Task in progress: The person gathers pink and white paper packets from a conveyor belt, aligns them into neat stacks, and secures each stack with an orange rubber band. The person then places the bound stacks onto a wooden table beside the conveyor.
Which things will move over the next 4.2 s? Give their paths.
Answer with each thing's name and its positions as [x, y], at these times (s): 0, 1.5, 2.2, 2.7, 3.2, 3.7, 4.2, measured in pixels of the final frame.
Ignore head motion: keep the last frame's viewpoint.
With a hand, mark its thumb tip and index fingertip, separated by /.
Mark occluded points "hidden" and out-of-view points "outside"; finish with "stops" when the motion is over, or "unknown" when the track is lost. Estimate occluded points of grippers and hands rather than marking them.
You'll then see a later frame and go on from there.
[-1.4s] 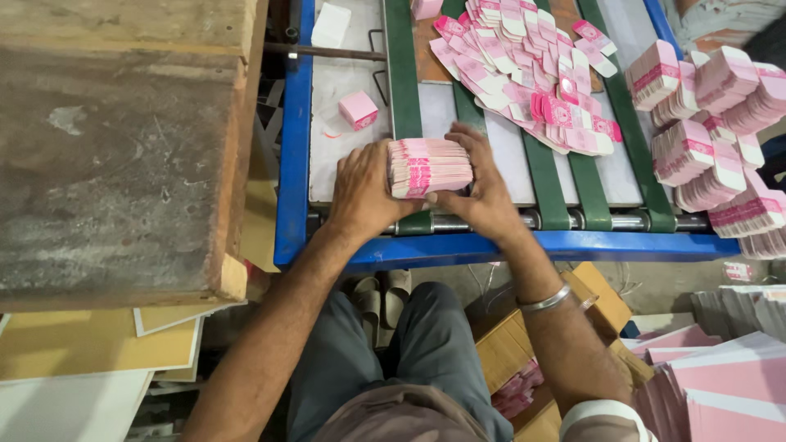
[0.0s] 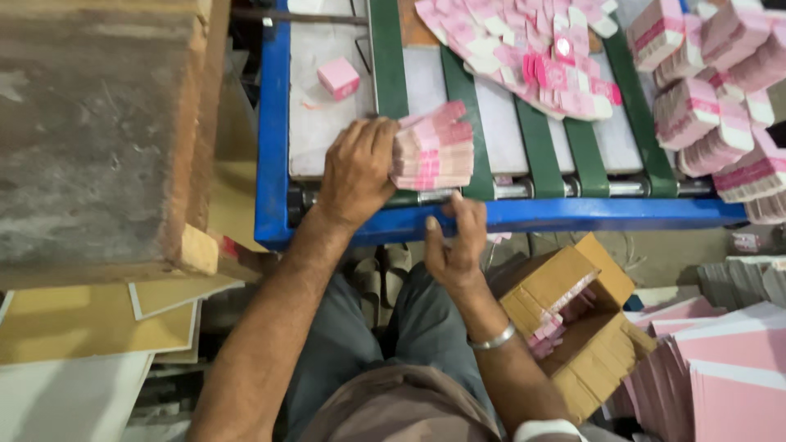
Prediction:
left hand: [387, 166]/[394, 122] [394, 151]/[397, 119] [397, 153]/[401, 120] [397, 157]/[401, 121] [389, 154]/[400, 122] [394, 157]/[400, 123] [392, 160]/[400, 122]
right hand: [435, 212]/[455, 192] [428, 203]/[426, 197] [420, 209]/[437, 184] [421, 209]/[434, 184] [421, 208]/[430, 189] [418, 207]/[441, 183] [418, 207]/[434, 184]

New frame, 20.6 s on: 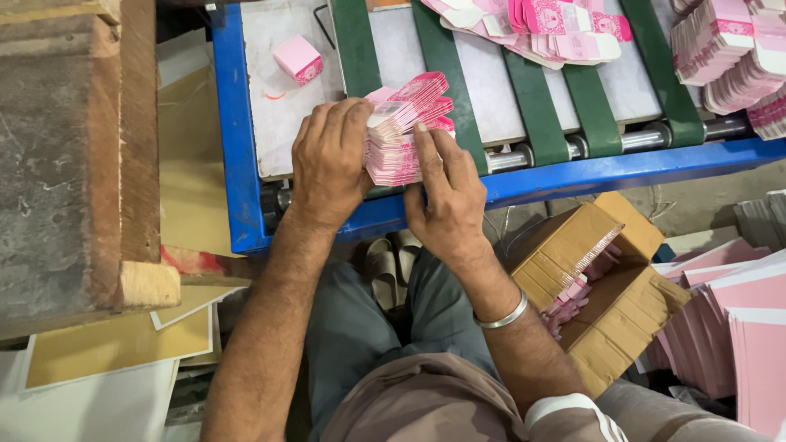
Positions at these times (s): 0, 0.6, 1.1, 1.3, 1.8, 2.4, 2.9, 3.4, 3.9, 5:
left hand: [375, 146]/[367, 101] [378, 147]/[367, 101] [372, 145]/[367, 102] [370, 146]/[366, 101] [368, 151]/[366, 104] [369, 150]/[364, 102] [362, 158]/[368, 104] stops

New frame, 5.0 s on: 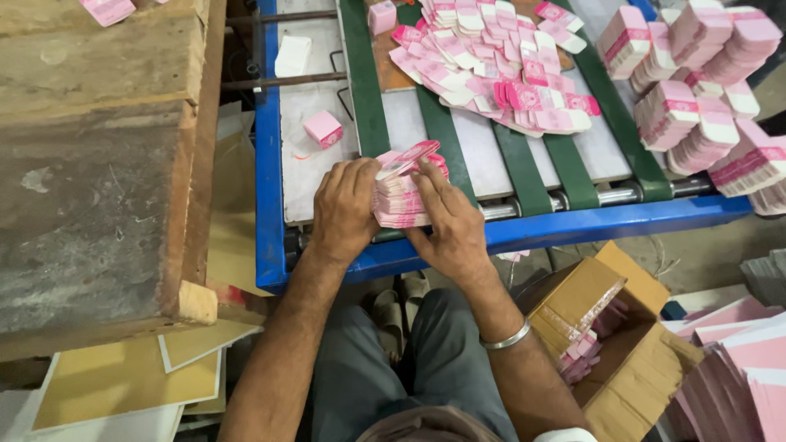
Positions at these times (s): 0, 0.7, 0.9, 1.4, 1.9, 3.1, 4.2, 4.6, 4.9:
right hand: [410, 223]/[416, 171] [409, 225]/[416, 169] [408, 224]/[416, 168] [409, 225]/[415, 167] [408, 223]/[413, 166] [407, 224]/[409, 161] [402, 225]/[410, 161] [428, 177]/[446, 139] [445, 75]/[450, 54]

